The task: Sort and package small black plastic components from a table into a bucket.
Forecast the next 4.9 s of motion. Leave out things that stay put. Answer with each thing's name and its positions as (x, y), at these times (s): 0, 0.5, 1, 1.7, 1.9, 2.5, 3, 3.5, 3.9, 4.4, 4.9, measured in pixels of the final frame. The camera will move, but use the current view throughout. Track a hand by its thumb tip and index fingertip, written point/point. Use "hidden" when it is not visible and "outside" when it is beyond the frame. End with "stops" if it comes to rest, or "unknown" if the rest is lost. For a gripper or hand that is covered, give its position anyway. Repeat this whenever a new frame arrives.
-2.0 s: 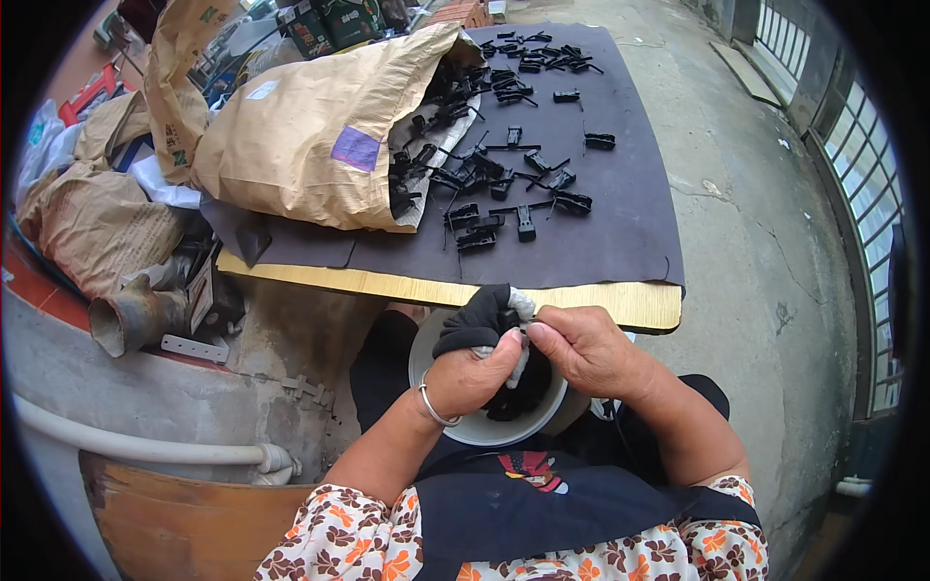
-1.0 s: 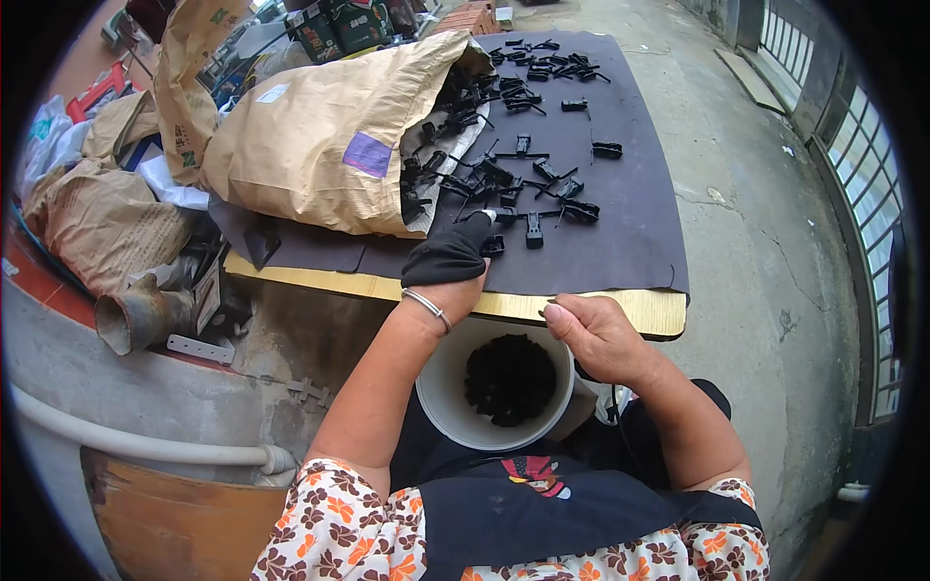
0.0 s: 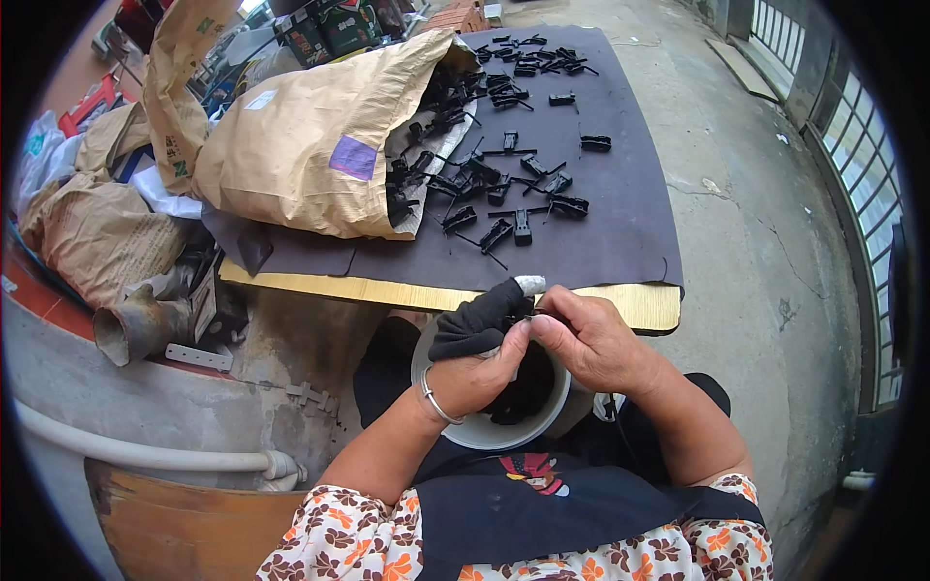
black plastic clip: (522, 309) hidden hidden (478, 307) (485, 310) (503, 324) hidden hidden hidden hidden hidden
black plastic clip: (496, 234) (496, 234) (496, 234) (496, 234) (496, 234) (496, 234) (496, 234) (497, 231) (501, 258) (516, 319) hidden
small metal trimming tool: (535, 314) hidden hidden (518, 336) (528, 330) hidden hidden (534, 308) (530, 321) (546, 303) hidden
left hand: (529, 329)/(531, 293) (518, 330)/(525, 296) (517, 332)/(519, 296) (494, 322)/(489, 285) (493, 326)/(488, 287) (506, 342)/(514, 320) (505, 347)/(505, 322) (500, 242)/(489, 226) (500, 269)/(499, 241) (531, 338)/(532, 295) (528, 332)/(534, 294)
right hand: (535, 319)/(550, 327) (521, 316)/(527, 332) (520, 316)/(526, 339) (528, 343)/(523, 332) (526, 339)/(526, 330) (518, 333)/(527, 341) (504, 334)/(509, 349) (529, 318)/(550, 328) (524, 328)/(541, 321) (534, 309)/(550, 318) (530, 316)/(543, 325)

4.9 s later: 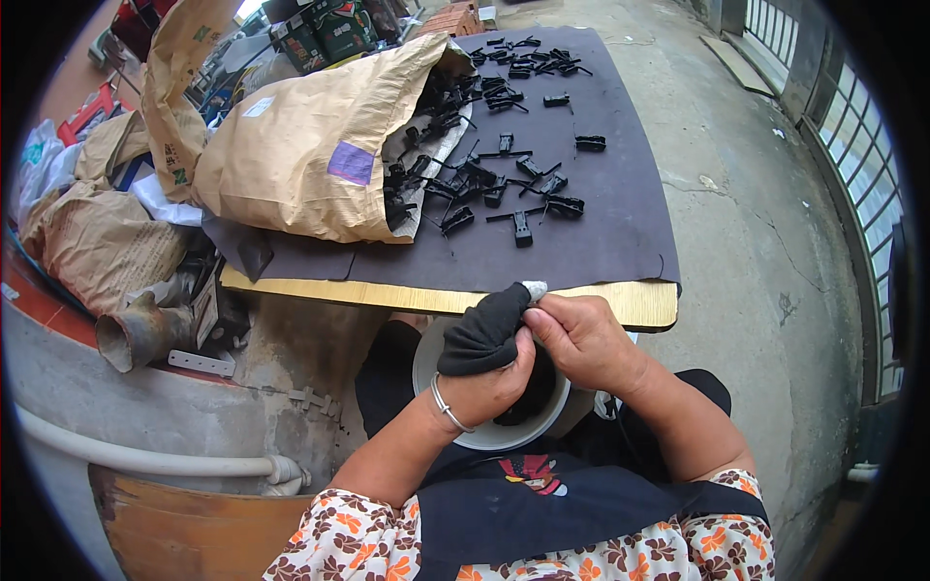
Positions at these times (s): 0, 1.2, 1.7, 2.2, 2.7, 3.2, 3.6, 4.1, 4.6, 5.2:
black plastic clip: (440, 189) (440, 189) (440, 189) (440, 189) (446, 190) (512, 277) hidden hidden hidden (510, 313)
small metal trimming tool: hidden (547, 323) (541, 320) (536, 316) (540, 303) (527, 338) (550, 299) (533, 308) hidden hidden
left hand: (528, 331)/(534, 293) (520, 329)/(529, 296) (522, 332)/(529, 314) (505, 338)/(496, 312) (464, 222)/(466, 206) (514, 282)/(513, 257) (542, 335)/(547, 291) (533, 330)/(533, 293) (536, 326)/(539, 290) (518, 336)/(518, 295)
right hand: (530, 315)/(543, 324) (542, 330)/(543, 316) (531, 326)/(542, 335) (541, 310)/(557, 334) (540, 313)/(558, 321) (518, 341)/(532, 327) (541, 305)/(559, 308) (537, 319)/(554, 325) (537, 317)/(547, 330) (527, 318)/(536, 342)

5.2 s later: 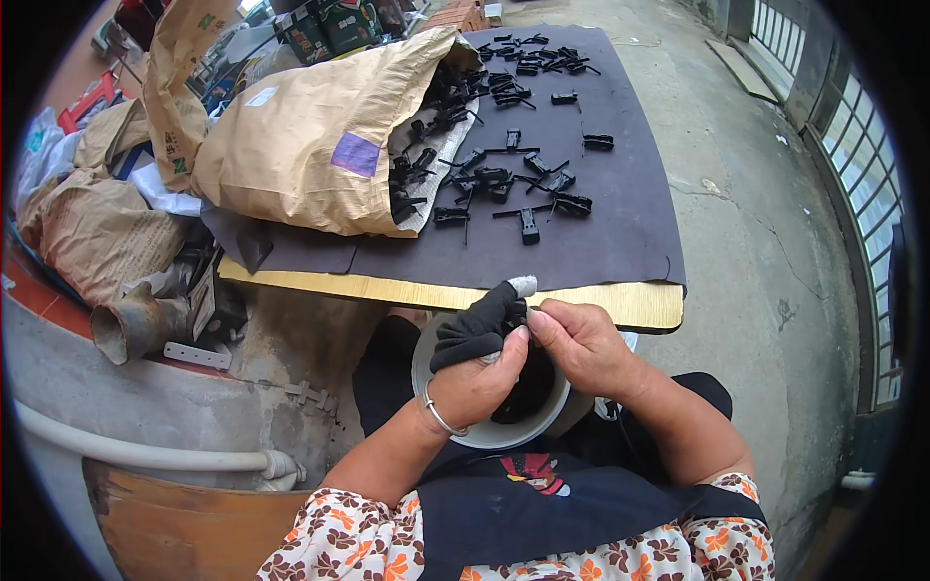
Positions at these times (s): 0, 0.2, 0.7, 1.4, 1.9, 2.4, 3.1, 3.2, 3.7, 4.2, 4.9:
black plastic clip: (450, 215) (450, 215) (450, 215) (450, 215) (450, 215) (450, 215) (534, 291) (547, 294) (551, 298) (548, 310) (531, 323)
black plastic clip: (516, 311) (512, 309) (499, 302) (517, 312) hidden hidden hidden hidden hidden hidden hidden
small metal trimming tool: hidden hidden (541, 327) (540, 311) (543, 309) (545, 307) (548, 291) (552, 292) (549, 325) (541, 354) (549, 318)
left hand: (522, 335)/(523, 293) (528, 334)/(530, 291) (513, 320)/(509, 276) (522, 338)/(533, 316) (524, 337)/(531, 323) (484, 318)/(476, 289) (504, 297)/(514, 281) (515, 313)/(526, 298) (526, 325)/(528, 295) (533, 328)/(540, 300) (542, 352)/(545, 311)
right hand: (532, 316)/(540, 340) (534, 316)/(542, 337) (541, 332)/(544, 329) (539, 324)/(547, 334) (524, 325)/(523, 340) (541, 311)/(555, 340) (541, 301)/(541, 293) (539, 301)/(540, 287) (542, 327)/(547, 320) (526, 361)/(525, 344) (532, 330)/(556, 336)

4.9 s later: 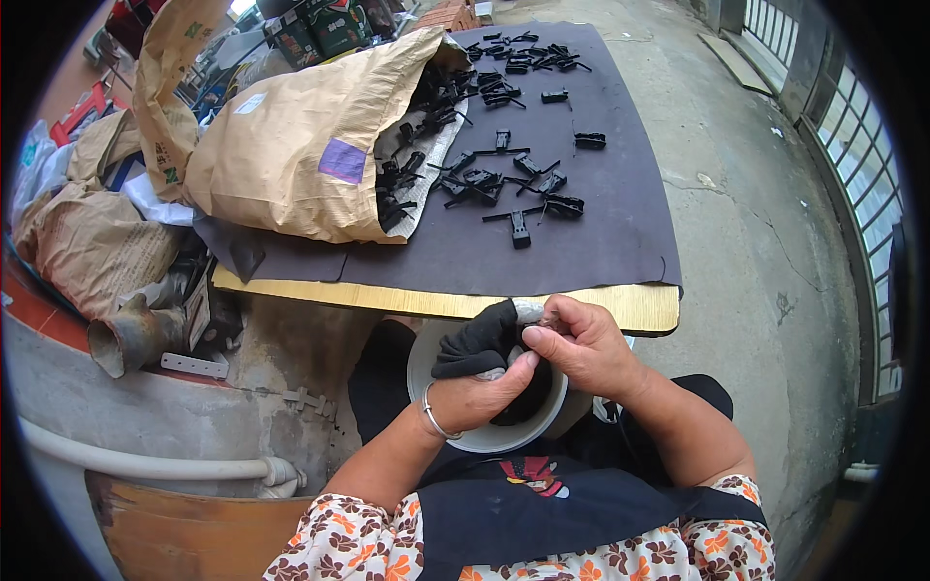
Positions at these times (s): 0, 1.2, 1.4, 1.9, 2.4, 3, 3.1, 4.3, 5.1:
black plastic clip: (519, 334) (513, 322) (513, 325) (501, 317) (489, 308) (512, 339) (515, 343) hidden hidden
small metal trimming tool: (542, 322) (529, 323) (529, 324) (531, 333) (533, 342) (529, 347) (532, 338) hidden (534, 307)
left hand: (535, 357)/(538, 315) (519, 343)/(515, 301) (519, 344)/(516, 303) (513, 349)/(522, 312) (501, 326)/(502, 288) (510, 358)/(529, 324) (517, 362)/(536, 326) (519, 355)/(525, 343) (500, 239)/(514, 216)
right hand: (524, 335)/(549, 341) (529, 333)/(542, 343) (529, 334)/(546, 346) (517, 337)/(529, 349) (534, 346)/(525, 336) (525, 361)/(546, 353) (524, 354)/(547, 351) (523, 345)/(535, 357) (533, 313)/(554, 330)

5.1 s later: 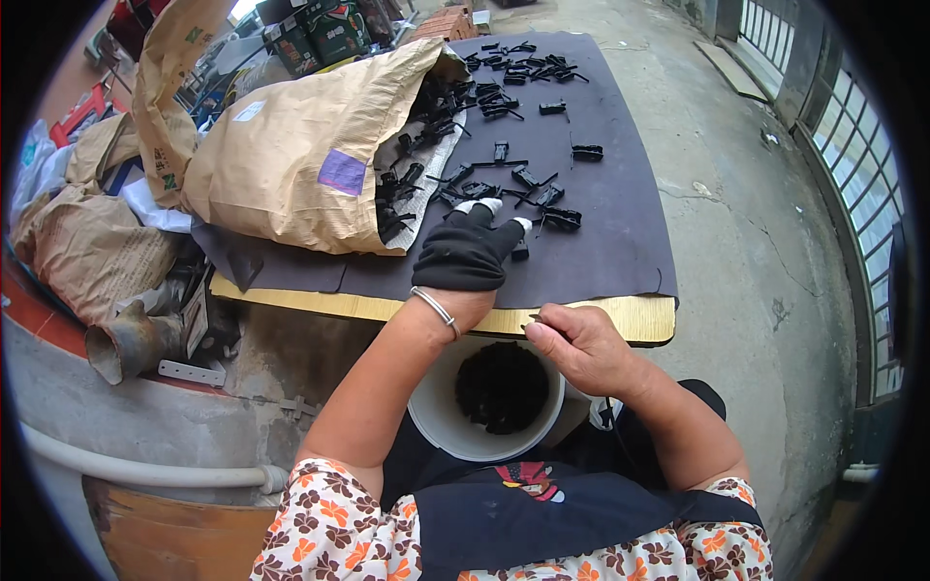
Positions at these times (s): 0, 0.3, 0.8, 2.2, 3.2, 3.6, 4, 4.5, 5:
black plastic clip: (519, 247) (520, 260) (525, 321) (524, 331) (517, 324) (504, 324) (489, 324) (472, 323) (501, 353)
small metal trimming tool: (530, 320) (530, 317) (537, 329) (537, 327) hidden hidden hidden (531, 346) (528, 344)
left hand: (497, 252)/(510, 229) (500, 261)/(511, 247) (516, 332)/(521, 301) (533, 353)/(524, 310) (522, 346)/(519, 300) (519, 351)/(520, 314) (510, 351)/(508, 314) (479, 333)/(481, 296) (511, 368)/(525, 338)
right hand: (529, 326)/(550, 343) (529, 328)/(545, 339) (524, 328)/(534, 305) (532, 337)/(550, 332) (529, 337)/(544, 343) (523, 343)/(540, 352) (508, 342)/(522, 352) (527, 353)/(523, 341) (517, 361)/(532, 350)

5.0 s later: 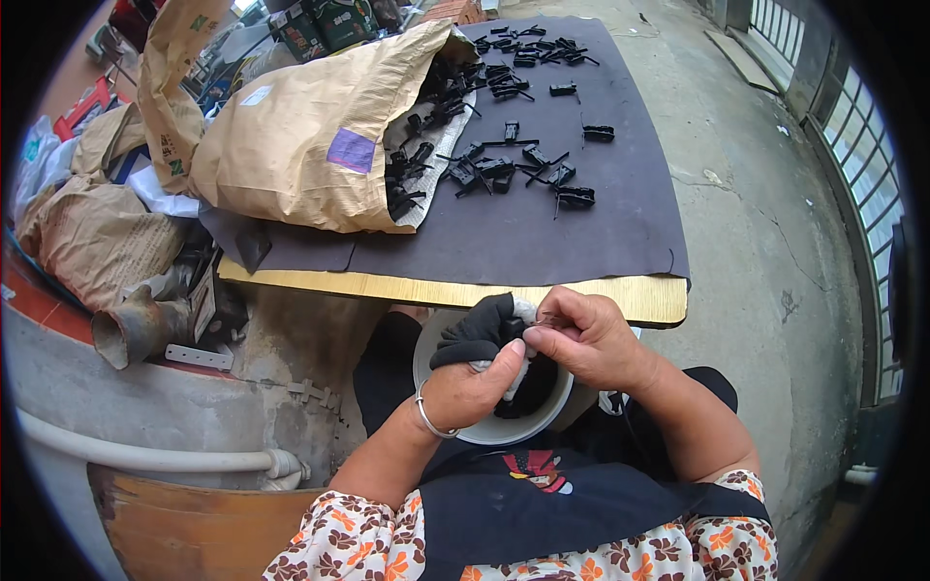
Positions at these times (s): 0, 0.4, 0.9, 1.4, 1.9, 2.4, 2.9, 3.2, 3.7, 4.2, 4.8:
black plastic clip: (575, 198) (575, 198) (575, 198) (575, 198) (575, 198) (556, 272) (534, 318) (507, 388) hidden hidden hidden
bunch of black plastic clips: (504, 171) (504, 171) (504, 171) (504, 171) (535, 183) (510, 226) stops
left hand: (523, 346)/(537, 316) (518, 339)/(526, 334) (513, 339)/(518, 321) (504, 198)/(485, 161) (565, 197)/(557, 175) (509, 159)/(505, 137) (511, 336)/(524, 284) (503, 398)/(513, 353) (466, 411)/(485, 412) (461, 390)/(463, 352) (464, 370)/(462, 326)
right hand: (529, 340)/(544, 329) (530, 332)/(542, 339) (517, 330)/(525, 343) (526, 332)/(544, 336) (525, 341)/(538, 339) (563, 274)/(580, 254) (549, 328)/(552, 302) (510, 396)/(514, 366) (452, 395)/(463, 392) (462, 380)/(486, 386) (482, 362)/(490, 370)

